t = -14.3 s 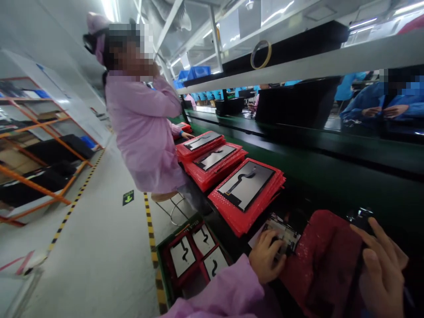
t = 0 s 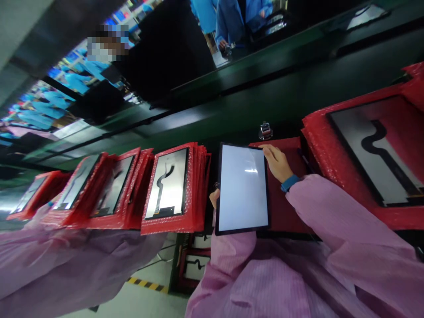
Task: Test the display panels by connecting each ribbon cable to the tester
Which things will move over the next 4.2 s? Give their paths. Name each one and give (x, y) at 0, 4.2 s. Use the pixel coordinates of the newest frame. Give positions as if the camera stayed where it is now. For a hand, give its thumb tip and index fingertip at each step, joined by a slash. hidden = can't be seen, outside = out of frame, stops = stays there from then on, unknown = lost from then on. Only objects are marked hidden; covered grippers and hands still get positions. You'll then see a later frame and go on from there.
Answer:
left hand: (218, 189)/(234, 180) (208, 195)/(227, 177)
right hand: (263, 147)/(257, 150) (276, 143)/(274, 147)

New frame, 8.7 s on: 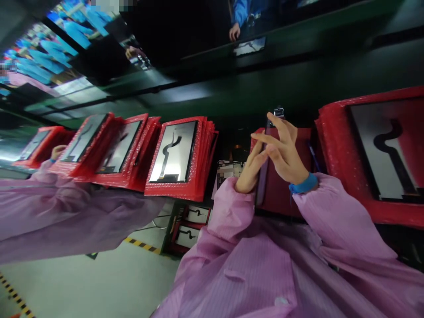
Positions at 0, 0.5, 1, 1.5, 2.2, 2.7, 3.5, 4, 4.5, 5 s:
display panel with black ribbon cable: (263, 163) (274, 166) (275, 168) (283, 167) (276, 167) (276, 167) (274, 166) (284, 157) (258, 145) (169, 154)
red bubble wrap sleeve: (282, 181) (282, 181) (282, 181) (282, 181) (282, 181) (282, 181) (275, 172) (283, 163) (255, 148) (171, 160)
brown tester ribbon cable: hidden (243, 158) (243, 158) (243, 158) (248, 154) (249, 158) (231, 144) stops
left hand: (265, 150)/(274, 136) (237, 189)/(240, 180) (239, 191)/(244, 179) (248, 196)/(252, 185) (245, 150)/(248, 150) (247, 159)/(246, 165) (269, 197)/(262, 175) (268, 183)/(241, 155) (223, 168)/(216, 151) (151, 165)/(144, 165)
right hand: (269, 147)/(253, 134) (272, 147)/(262, 138) (271, 149)/(265, 138) (302, 161)/(305, 139) (251, 158)/(251, 163) (252, 162)/(254, 165) (287, 131)/(285, 131) (317, 104)/(311, 110) unknown

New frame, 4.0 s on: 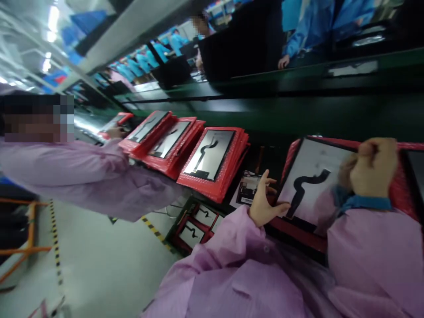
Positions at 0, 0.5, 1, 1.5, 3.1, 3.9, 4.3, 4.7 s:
display panel with black ribbon cable: (315, 185) (291, 167) (205, 154) stops
red bubble wrap sleeve: (313, 191) (290, 169) (205, 160) stops
display panel with black ribbon cable: (416, 181) (416, 181) (416, 181) (416, 181) (301, 197) (303, 189) stops
red bubble wrap sleeve: (405, 185) (405, 185) (405, 185) (405, 185) (300, 201) (300, 193) stops
left hand: (291, 207)/(269, 172) (254, 180)/(249, 162) (189, 160)/(184, 159) (226, 179)/(225, 171) unknown

